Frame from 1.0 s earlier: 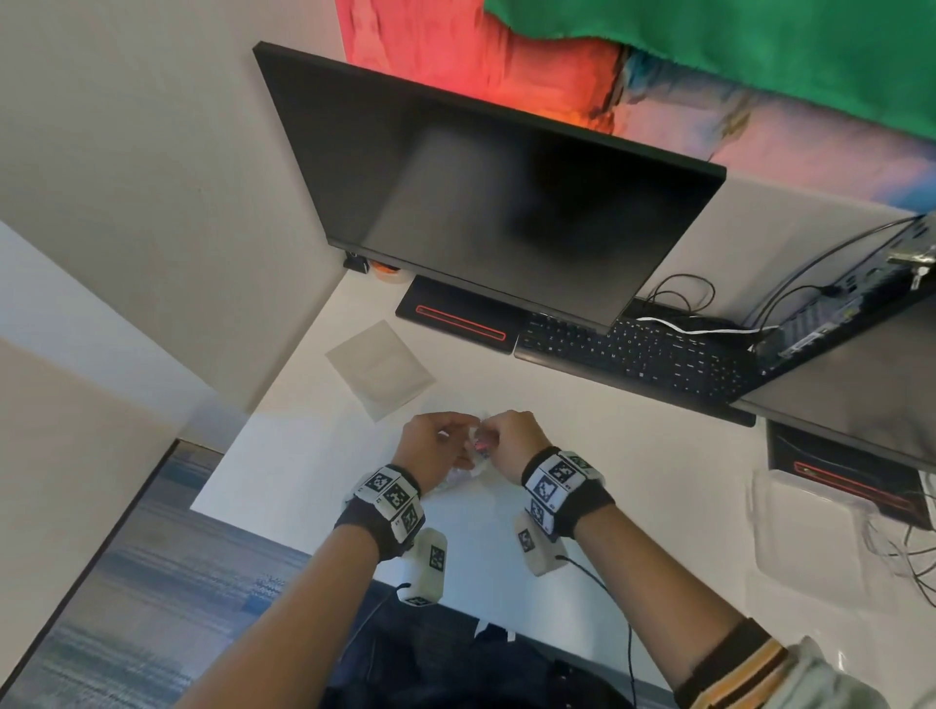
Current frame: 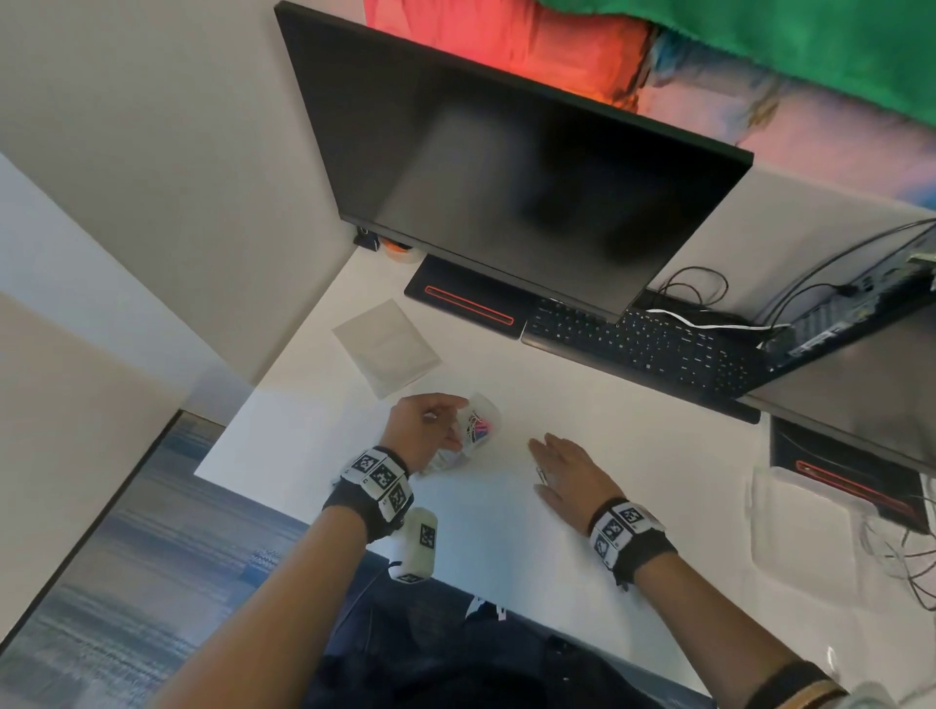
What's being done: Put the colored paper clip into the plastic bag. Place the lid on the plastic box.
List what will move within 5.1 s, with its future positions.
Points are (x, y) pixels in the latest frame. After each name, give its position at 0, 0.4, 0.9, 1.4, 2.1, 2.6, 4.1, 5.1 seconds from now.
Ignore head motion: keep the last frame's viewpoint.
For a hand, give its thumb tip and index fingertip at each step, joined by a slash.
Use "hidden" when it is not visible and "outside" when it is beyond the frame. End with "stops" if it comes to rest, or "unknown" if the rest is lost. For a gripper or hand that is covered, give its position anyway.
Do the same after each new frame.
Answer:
clear zip bag of colored paper clips: (467, 436) (466, 436) (464, 437) (469, 436) (469, 434) (484, 434) (501, 428) (516, 417)
empty flat plastic bag: (386, 348) (386, 348) (386, 348) (386, 348) (386, 348) (386, 348) (386, 348) (493, 323)
clear plastic box: (809, 534) (809, 534) (809, 534) (809, 534) (809, 534) (809, 534) (809, 534) (747, 503)
left hand: (448, 412)/(465, 408) (448, 416)/(466, 410) (447, 414)/(461, 409) (449, 415)/(469, 411) (454, 412)/(473, 411) (468, 408)/(489, 405) (466, 385)/(477, 389) (486, 332)/(479, 336)
right hand: (541, 479)/(537, 440) (569, 519)/(553, 497) (558, 473)/(543, 468) (541, 431)/(544, 424) (555, 480)/(558, 467) (517, 436)/(522, 430) (553, 390)/(554, 397) (700, 528)/(706, 476)

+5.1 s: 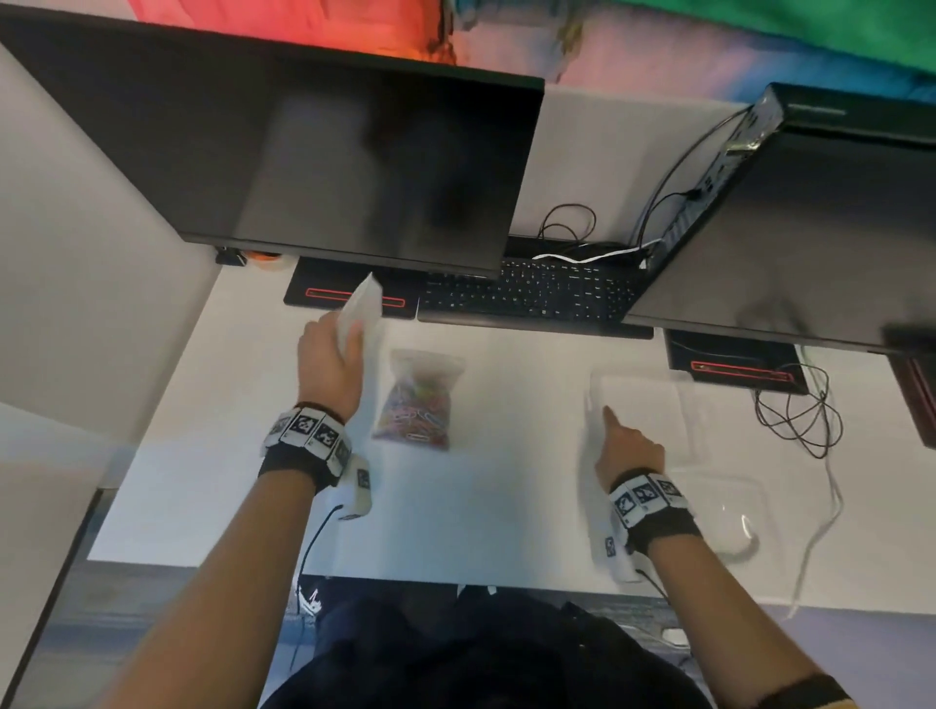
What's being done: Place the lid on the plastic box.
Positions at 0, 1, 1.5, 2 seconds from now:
empty flat plastic bag: (360, 311) (540, 419) (509, 420) hidden
clear plastic box: (645, 415) (551, 411) (522, 412) (519, 407)
clear plastic lid: (722, 523) (707, 519) (616, 390) (524, 394)
left hand: (354, 323)/(354, 328) (516, 407)/(530, 385) (471, 403)/(479, 375) (490, 435)/(467, 399)
right hand: (614, 449)/(611, 400) (674, 516)/(760, 499) (648, 372)/(652, 347) (549, 395)/(565, 383)

